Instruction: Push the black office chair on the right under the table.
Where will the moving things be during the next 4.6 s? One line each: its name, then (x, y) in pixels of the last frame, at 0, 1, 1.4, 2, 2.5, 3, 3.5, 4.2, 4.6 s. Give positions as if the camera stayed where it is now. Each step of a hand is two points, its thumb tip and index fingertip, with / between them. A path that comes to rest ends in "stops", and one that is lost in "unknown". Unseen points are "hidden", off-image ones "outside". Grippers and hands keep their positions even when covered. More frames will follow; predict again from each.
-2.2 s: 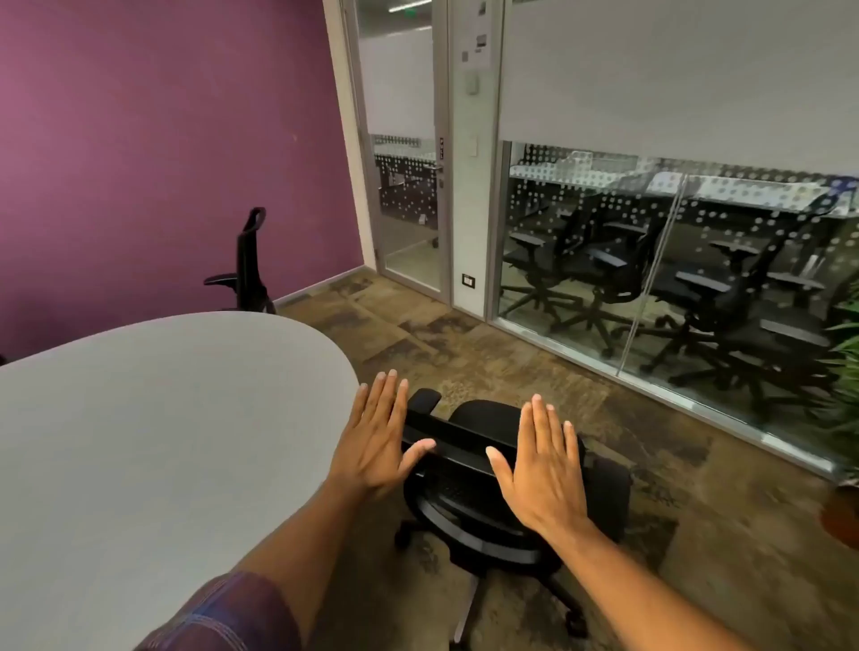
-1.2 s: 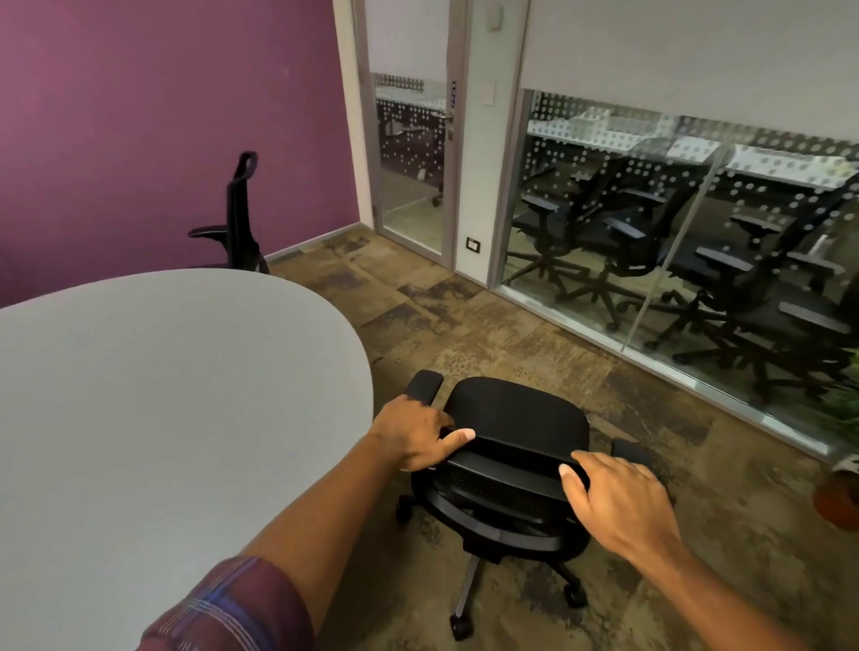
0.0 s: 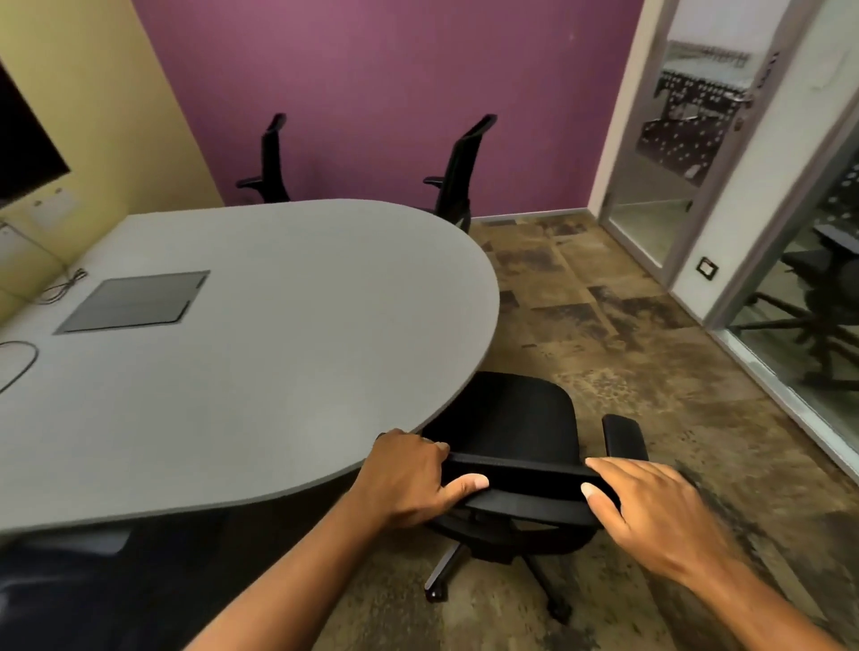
black mesh-back office chair: (517, 483) (432, 484) (418, 498) (405, 519) (375, 527) (365, 519) (359, 511) (341, 504) (341, 504)
black mesh-back office chair: (87, 591) (87, 591) (87, 591) (87, 591) (87, 591) (87, 591) (87, 591) (87, 591) outside
left hand: (485, 473)/(433, 477) (386, 492)/(342, 507) (379, 519)/(335, 523) (360, 543)/(312, 540) (309, 535)/(273, 532) (293, 500)/(258, 521) (286, 494)/(243, 529) (28, 609)/outside outside
right hand: (591, 486)/(594, 468) (484, 448)/(483, 430) (477, 459)/(473, 440) (459, 474)/(454, 449) (425, 477)/(427, 454) (400, 448)/(410, 433) (384, 442)/(398, 422) (87, 554)/(135, 473) outside

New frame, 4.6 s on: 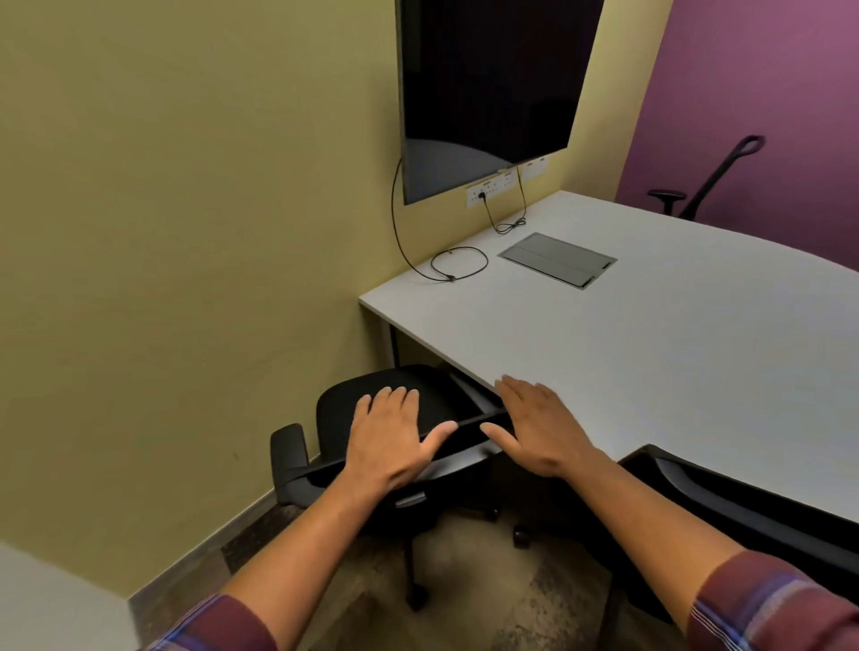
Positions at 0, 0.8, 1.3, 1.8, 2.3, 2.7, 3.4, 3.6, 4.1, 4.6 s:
black mesh-back office chair: (403, 450) (397, 452) (414, 435) (413, 405) (391, 384) (359, 361) (376, 335) (379, 332) (391, 331) (397, 331)
left hand: (453, 421)/(412, 394) (408, 466)/(373, 462) (434, 451)/(399, 443) (386, 413)/(376, 402) (342, 385)/(345, 373) (334, 357)/(343, 349) (372, 321)/(382, 318) (378, 314)/(387, 314) (390, 307)/(396, 307) (392, 304)/(399, 305)
right hand: (487, 423)/(500, 382) (462, 439)/(498, 450) (490, 427)/(519, 442) (450, 415)/(482, 433) (397, 409)/(425, 428) (381, 384)/(397, 405) (412, 347)/(422, 367) (418, 341)/(430, 364) (427, 331)/(442, 355) (432, 330)/(446, 351)

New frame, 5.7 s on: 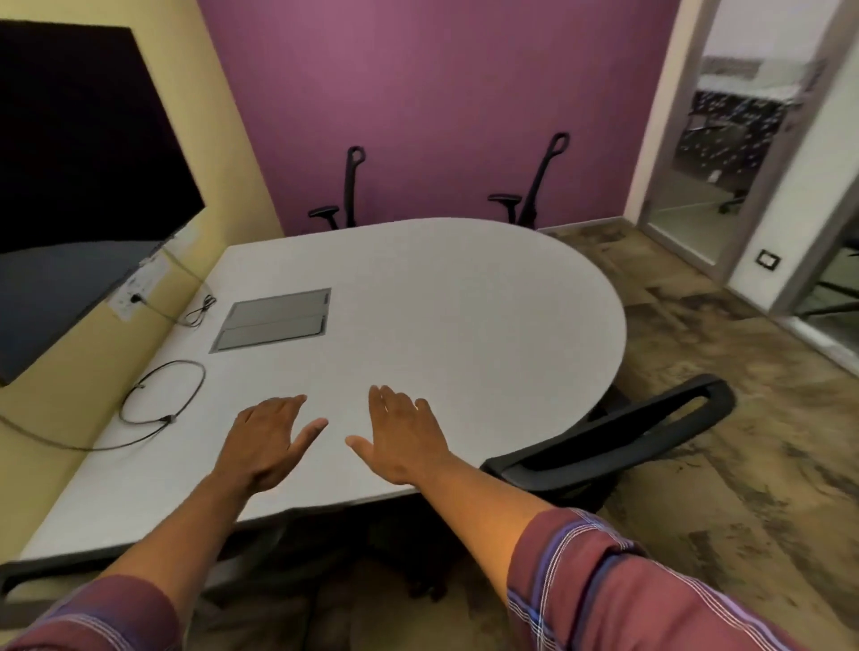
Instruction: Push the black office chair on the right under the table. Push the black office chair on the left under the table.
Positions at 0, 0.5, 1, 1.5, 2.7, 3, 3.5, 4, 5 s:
left hand: (336, 412)/(316, 393) (612, 329)/(574, 305) (776, 311)/(738, 288) (794, 253)/(756, 242) (704, 186)/(675, 186) (673, 158)/(645, 158) (630, 155)/(607, 151) (593, 133)/(568, 135) (567, 132)/(559, 155)
right hand: (365, 425)/(391, 376) (618, 343)/(647, 305) (854, 328)/outside outside (747, 178)/(760, 162) (692, 170)/(703, 152) (645, 157)/(647, 146) (608, 129)/(601, 120) (566, 134)/(557, 144)

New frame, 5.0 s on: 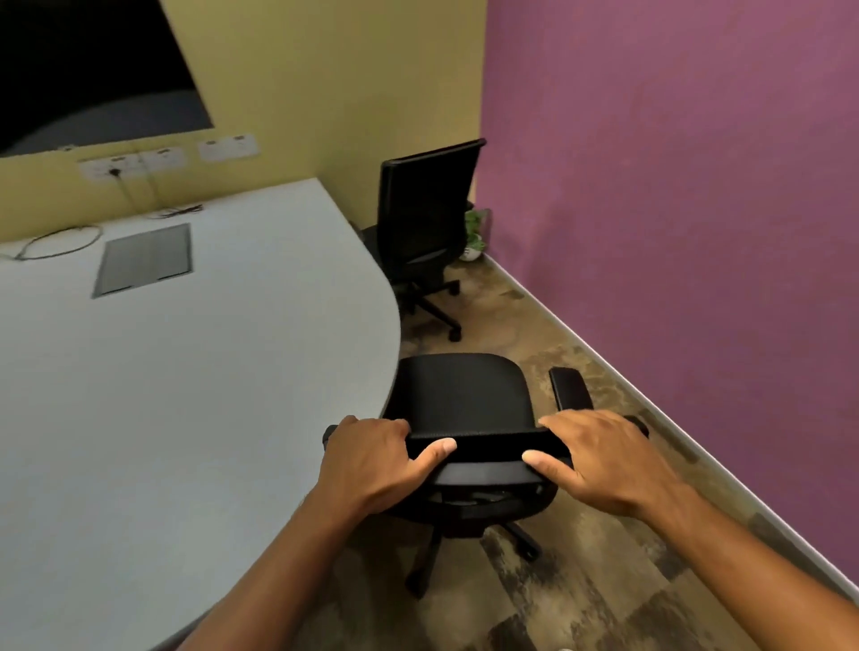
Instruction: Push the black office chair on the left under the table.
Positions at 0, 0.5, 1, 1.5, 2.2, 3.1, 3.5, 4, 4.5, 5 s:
black mesh-back office chair: (472, 450) (502, 442) (511, 424) (493, 376) (463, 332) (469, 298) (470, 288) (469, 274) (441, 229) (441, 229)
left hand: (455, 441)/(404, 455) (537, 439)/(475, 473) (601, 403)/(531, 425) (587, 327)/(514, 344) (536, 256)/(503, 296) (513, 215)/(487, 249) (507, 218)/(480, 254) (505, 215)/(475, 247) (454, 152)/(421, 166) (436, 132)/(407, 140)
right hand: (532, 446)/(552, 438) (604, 414)/(602, 404) (616, 347)/(590, 336) (563, 286)/(541, 282) (503, 230)/(484, 239) (469, 206)/(456, 217) (467, 203)/(458, 212) (467, 189)/(445, 204) (444, 138)/(416, 136) (454, 134)/(437, 131)

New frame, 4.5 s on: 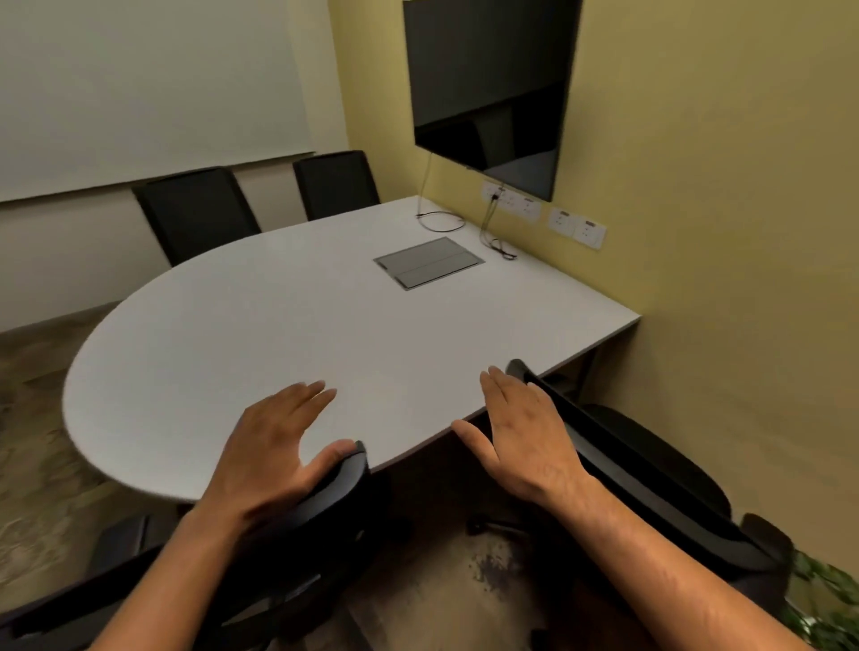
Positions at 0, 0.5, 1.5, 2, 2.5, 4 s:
black mesh-back office chair: (644, 503) (611, 482) (587, 491) (568, 487) (563, 467) (528, 411)
left hand: (348, 442)/(332, 396) (587, 411)/(569, 372) (611, 454)/(551, 451) (619, 459)/(573, 439) (611, 419)/(560, 417) (583, 336)/(552, 360)
right hand: (458, 418)/(486, 371) (616, 455)/(670, 421) (680, 510)/(705, 497) (710, 466)/(698, 440) (680, 391)/(674, 389) (628, 303)/(612, 310)

